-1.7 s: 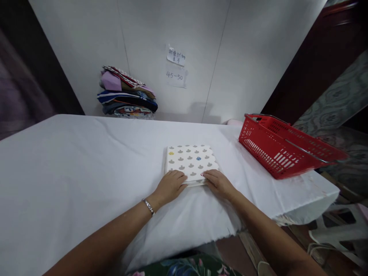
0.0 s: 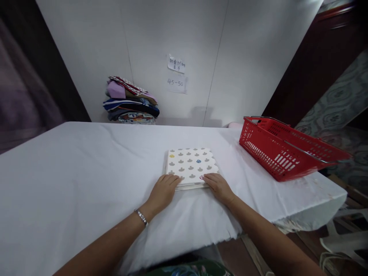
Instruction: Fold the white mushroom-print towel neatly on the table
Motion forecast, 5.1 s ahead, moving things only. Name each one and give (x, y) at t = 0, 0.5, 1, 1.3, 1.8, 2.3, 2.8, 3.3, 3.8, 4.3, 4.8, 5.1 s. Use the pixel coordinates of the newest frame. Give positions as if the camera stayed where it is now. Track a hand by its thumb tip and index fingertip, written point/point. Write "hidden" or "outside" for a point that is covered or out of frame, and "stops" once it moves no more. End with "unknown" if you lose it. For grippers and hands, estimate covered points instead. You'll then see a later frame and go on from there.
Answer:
white mushroom-print towel: (191, 167) (191, 167) (192, 166) (191, 167) (191, 168) (187, 177) (186, 178) (191, 172) stops
left hand: (173, 186)/(183, 180) (177, 187)/(191, 178) (186, 176)/(186, 168) (181, 175)/(181, 166) (172, 167)/(166, 160) (167, 165)/(162, 153) (163, 172)/(157, 163) (163, 151)/(156, 147) (173, 164)/(168, 171) (170, 169)/(165, 172) (174, 166)/(170, 171) (176, 166)/(175, 171)
right hand: (209, 183)/(201, 178) (207, 184)/(200, 174) (195, 194)/(190, 178) (202, 170)/(203, 160) (210, 163)/(213, 157) (206, 181)/(212, 168) (197, 163)/(198, 154) (205, 166)/(208, 166) (203, 161)/(205, 164) (202, 161)/(204, 164) (201, 161)/(204, 160) (201, 161)/(203, 161)

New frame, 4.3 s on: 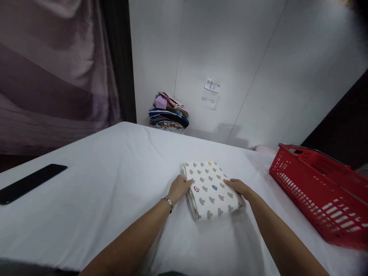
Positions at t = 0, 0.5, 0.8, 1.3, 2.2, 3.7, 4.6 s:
white mushroom-print towel: (210, 189) (210, 189) (211, 188) (211, 189) (212, 189) (204, 191) (193, 195)
left hand: (192, 180)/(186, 182) (196, 178)/(191, 181) (198, 178)/(195, 183) (197, 177)/(197, 180) (197, 180)/(193, 181) (203, 174)/(200, 179) (180, 178)/(177, 181)
right hand: (225, 180)/(226, 184) (223, 180)/(226, 179) (223, 180)/(224, 180) (223, 180)/(223, 182) (223, 180)/(225, 181) (204, 185)/(206, 179) (215, 190)/(218, 183)

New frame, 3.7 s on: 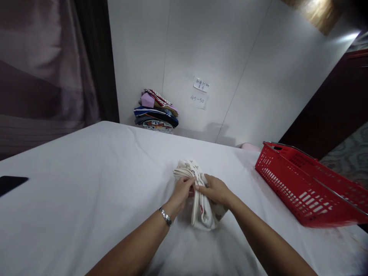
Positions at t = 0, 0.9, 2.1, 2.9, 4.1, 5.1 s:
white mushroom-print towel: (198, 193) (187, 197) (201, 182) (201, 182) (202, 183) (197, 185)
left hand: (197, 176)/(194, 180) (173, 182)/(170, 185) (180, 176)/(185, 178) (180, 176)/(184, 178) (180, 179)/(183, 179) (182, 176)/(184, 178)
right hand: (198, 187)/(199, 180) (209, 190)/(211, 183) (188, 184)/(187, 179) (186, 175)/(185, 178) (186, 179)/(184, 178) (207, 171)/(208, 168)

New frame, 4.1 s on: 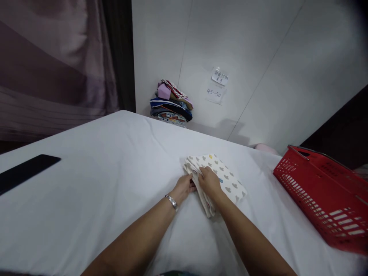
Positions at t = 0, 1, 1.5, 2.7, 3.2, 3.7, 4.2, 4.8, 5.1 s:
white mushroom-print towel: (217, 182) (211, 183) (215, 180) (202, 173) stops
left hand: (195, 175)/(197, 175) (197, 172)/(198, 174) (201, 164)/(199, 163) (177, 179)/(182, 176) (184, 186)/(180, 193) (180, 187)/(179, 192) (179, 181)/(178, 186) (187, 169)/(182, 171) (184, 168)/(182, 170)
right hand: (201, 175)/(199, 174) (222, 170)/(222, 167) unknown

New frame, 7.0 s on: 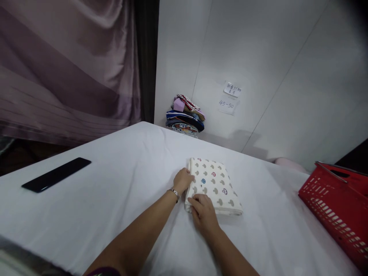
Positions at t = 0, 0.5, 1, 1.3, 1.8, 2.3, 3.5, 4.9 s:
white mushroom-print towel: (212, 185) (212, 185) (212, 186) (208, 188) (204, 188) (203, 188) (204, 187) (212, 182)
left hand: (192, 177)/(189, 174) (192, 177)/(190, 177) (191, 177)/(189, 179) (192, 176)/(189, 179) (192, 177)/(189, 179) (192, 177)/(189, 179) (191, 176)/(190, 181) (205, 206)/(206, 204)
right hand: (195, 207)/(188, 200) (195, 207)/(187, 200) (194, 208)/(189, 201) (199, 170)/(196, 169) (192, 163)/(193, 164) (191, 163)/(191, 165) (200, 165)/(197, 164) (239, 211)/(237, 202)

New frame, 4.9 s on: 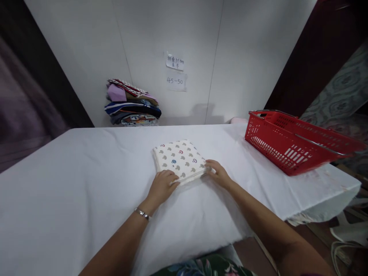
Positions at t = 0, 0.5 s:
right hand: (207, 171)/(204, 166) (203, 171)/(198, 171)

